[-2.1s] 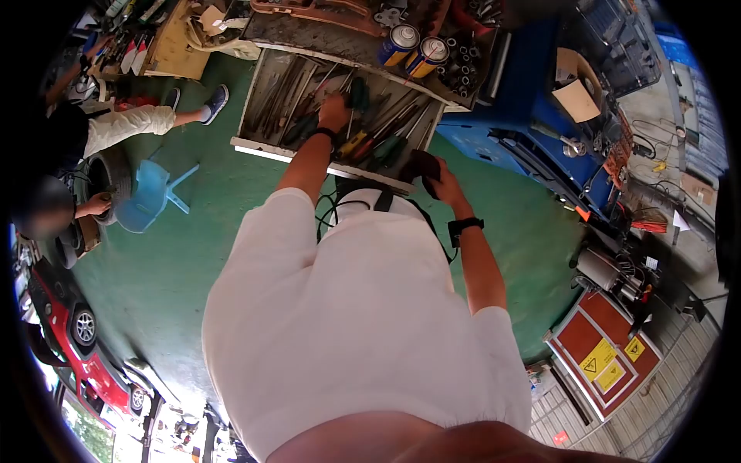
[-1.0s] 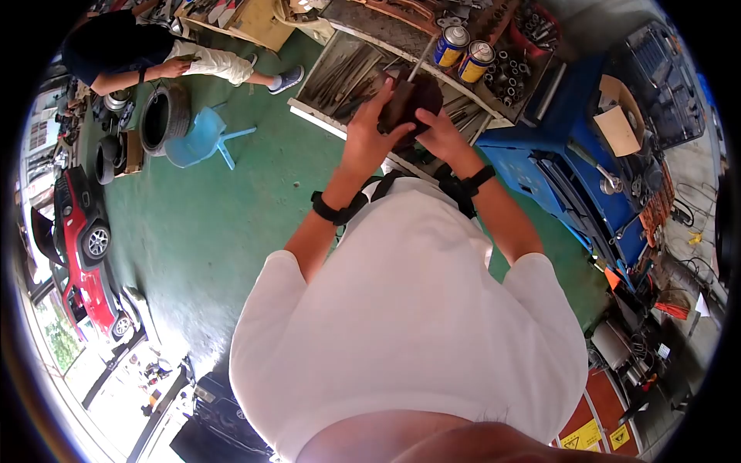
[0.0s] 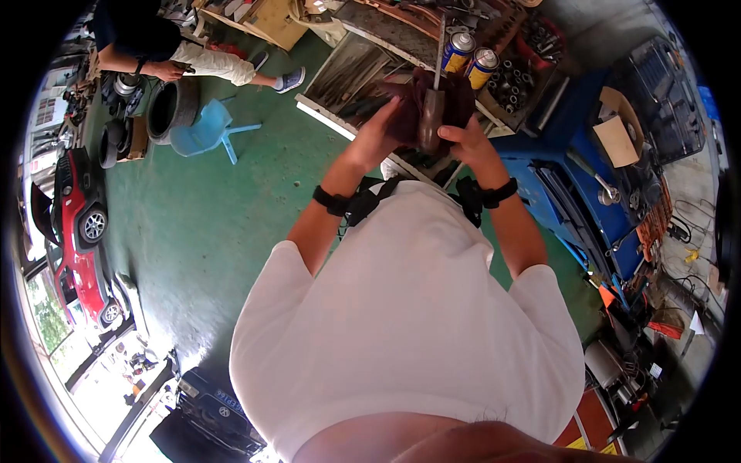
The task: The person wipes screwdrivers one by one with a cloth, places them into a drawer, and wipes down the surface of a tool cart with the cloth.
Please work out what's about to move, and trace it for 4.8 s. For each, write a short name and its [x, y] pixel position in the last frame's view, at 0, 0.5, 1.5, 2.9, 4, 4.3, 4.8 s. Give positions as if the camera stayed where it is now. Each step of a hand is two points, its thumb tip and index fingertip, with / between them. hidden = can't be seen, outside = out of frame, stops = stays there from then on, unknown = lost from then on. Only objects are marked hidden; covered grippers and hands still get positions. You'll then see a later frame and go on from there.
dark maroon cloth: [426, 108] [431, 94] [417, 107] [395, 101] [398, 93] [388, 95] [324, 98]
brown-handled screwdriver: [435, 93] [429, 84] [425, 70] [392, 77] [400, 66] [394, 75] [319, 87]
left hand: [394, 96]/[417, 96] [390, 95]/[405, 85] [420, 102]/[422, 87] [408, 115]/[402, 92] [407, 112]/[405, 89] [395, 102]/[396, 86] [328, 94]/[334, 82]
right hand: [439, 129]/[435, 84] [418, 115]/[434, 80] [444, 124]/[441, 102] [410, 84]/[419, 83] [404, 81]/[414, 70] [406, 94]/[415, 78] [338, 112]/[331, 87]

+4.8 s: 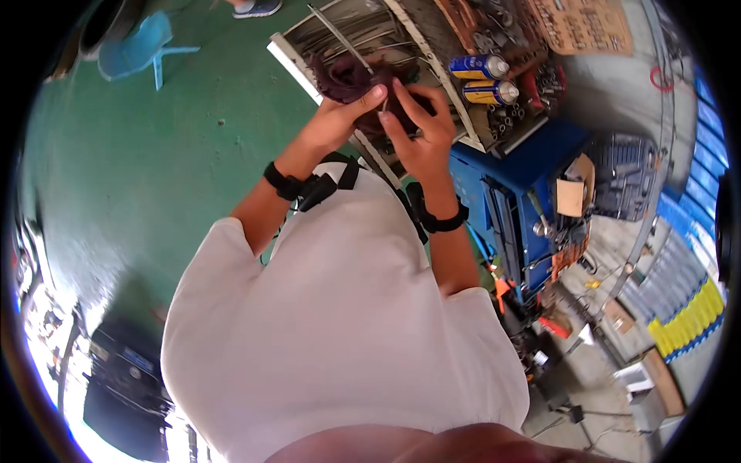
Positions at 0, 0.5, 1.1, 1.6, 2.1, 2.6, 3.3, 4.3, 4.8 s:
dark maroon cloth: [368, 88] [384, 147] [404, 229] [409, 256] [452, 261] [460, 273] [453, 280] [439, 275] [452, 271]
brown-handled screwdriver: [368, 69] [367, 122] [392, 208] [400, 236] [432, 255] [461, 264] [445, 263] [434, 264] [440, 274]
left hand: [379, 88]/[383, 68] [395, 151]/[392, 121] [395, 209]/[411, 200] [410, 237]/[404, 234] [455, 265]/[453, 247] [446, 258]/[465, 239] [460, 273]/[461, 257] [455, 268]/[450, 257] [469, 276]/[464, 258]
right hand: [383, 115]/[391, 84] [401, 174]/[437, 140] [414, 252]/[431, 219] [410, 282]/[427, 246] [457, 285]/[457, 242] [468, 299]/[471, 276] [470, 291]/[478, 282] [441, 294]/[462, 261] [460, 270]/[478, 256]

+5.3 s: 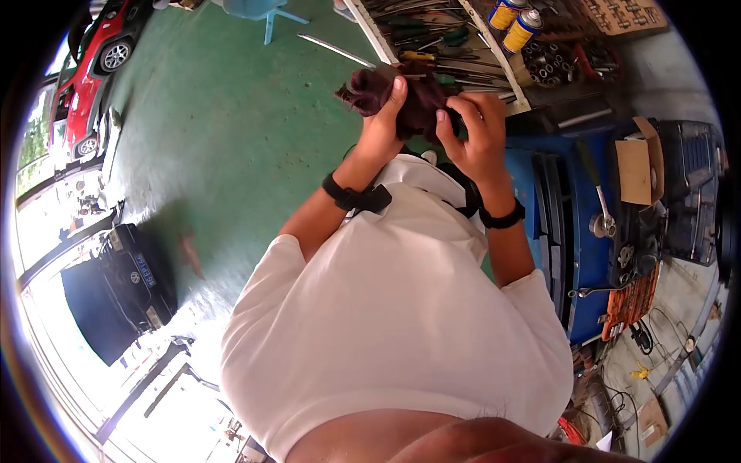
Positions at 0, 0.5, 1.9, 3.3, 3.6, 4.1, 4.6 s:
dark maroon cloth: [401, 100] [428, 84] [318, 58] [342, 36] [360, 48] [400, 14] [401, 56]
brown-handled screwdriver: [373, 66] [410, 53] [379, 49] [349, 9] [343, 9] [359, 2] outside
left hand: [396, 77]/[414, 71] [446, 107]/[442, 63] [327, 68]/[352, 48] [344, 20]/[357, 0] [333, 3]/[348, 0] [359, 8]/[370, 3] outside
right hand: [440, 115]/[447, 102] [440, 122]/[465, 93] [406, 46]/[417, 30] [347, 53]/[371, 34] [362, 53]/[381, 40] [389, 31]/[420, 13] [403, 52]/[430, 33]

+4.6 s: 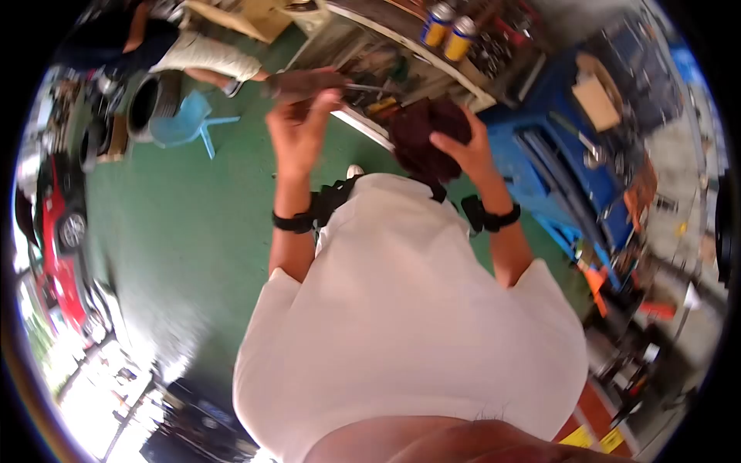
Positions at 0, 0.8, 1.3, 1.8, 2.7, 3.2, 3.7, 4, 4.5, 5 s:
dark maroon cloth: [426, 137] [466, 157] [510, 169] [555, 179] [574, 162] [534, 137] [487, 140] [459, 136] [455, 144] [447, 156]
brown-handled screwdriver: [330, 84] [430, 127] [480, 117] [501, 111] [520, 154] [505, 120] [452, 118] [437, 115] [416, 108] [381, 95]
left hand: [333, 90]/[330, 75] [456, 144]/[457, 128] [523, 146]/[525, 154] [539, 131]/[530, 142] [546, 128]/[539, 143] [418, 35]/[478, 41] [467, 124]/[469, 125] [450, 119]/[452, 125] [428, 104]/[426, 112] [392, 97]/[381, 88]
right hand: [429, 133]/[435, 103] [459, 178]/[473, 152] [501, 178]/[516, 157] [561, 182]/[558, 166] [566, 167]/[590, 151] [547, 131]/[555, 126] [481, 131]/[491, 123] [453, 145]/[462, 127] [451, 150]/[456, 132] [447, 164]/[451, 146]

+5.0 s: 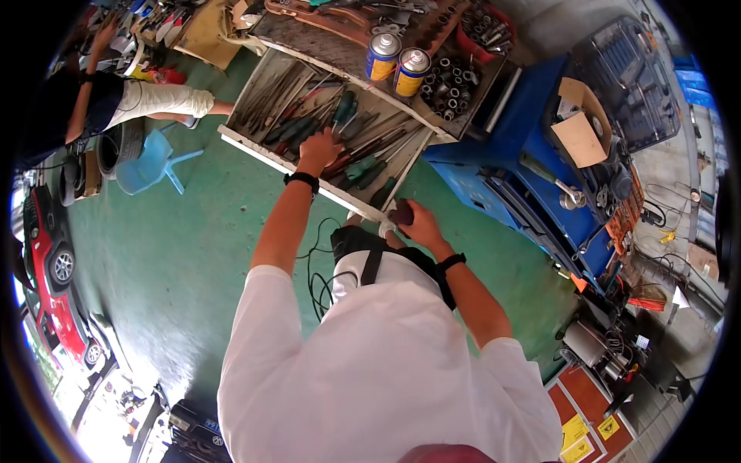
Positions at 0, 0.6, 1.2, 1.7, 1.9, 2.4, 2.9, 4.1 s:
dark maroon cloth: [401, 214] [391, 219] [414, 202] [483, 265] [519, 255] [540, 247] [566, 271] [574, 286]
white tool drawer: [325, 131] [325, 131] [333, 123] [334, 112] [338, 113] [358, 115] stops
left hand: [338, 148]/[326, 137] [290, 182]/[283, 186] [340, 183]/[322, 164] [357, 143]/[358, 146] [354, 140]/[355, 140] [479, 232]/[498, 218] [526, 245]/[546, 230] [525, 247]/[544, 231]
right hand: [401, 224]/[405, 201] [391, 234]/[387, 212] [411, 211]/[421, 192] [479, 264]/[498, 258] [506, 259]/[530, 255] [527, 255]/[549, 246] [559, 279]/[573, 271] [569, 294]/[580, 285]

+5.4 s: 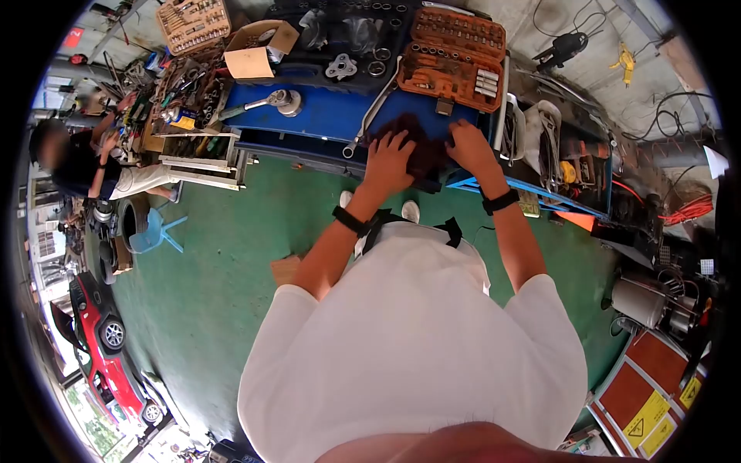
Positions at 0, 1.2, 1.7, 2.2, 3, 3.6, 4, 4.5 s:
dark maroon cloth: [415, 148] [388, 130] [410, 146] [455, 205] [476, 177] [506, 87] [502, 70] [500, 117]
left hand: [409, 173]/[415, 140] [388, 127]/[378, 109] [401, 167]/[396, 136] [451, 220]/[459, 203] [450, 144]/[448, 138] [460, 137]/[454, 133] stops
right hand: [453, 143]/[454, 134] [438, 132]/[450, 130] [438, 135]/[446, 123] [453, 212]/[455, 173] [493, 180]/[485, 153] [513, 95]/[501, 74] [510, 86]/[502, 60] [513, 122]/[499, 101]

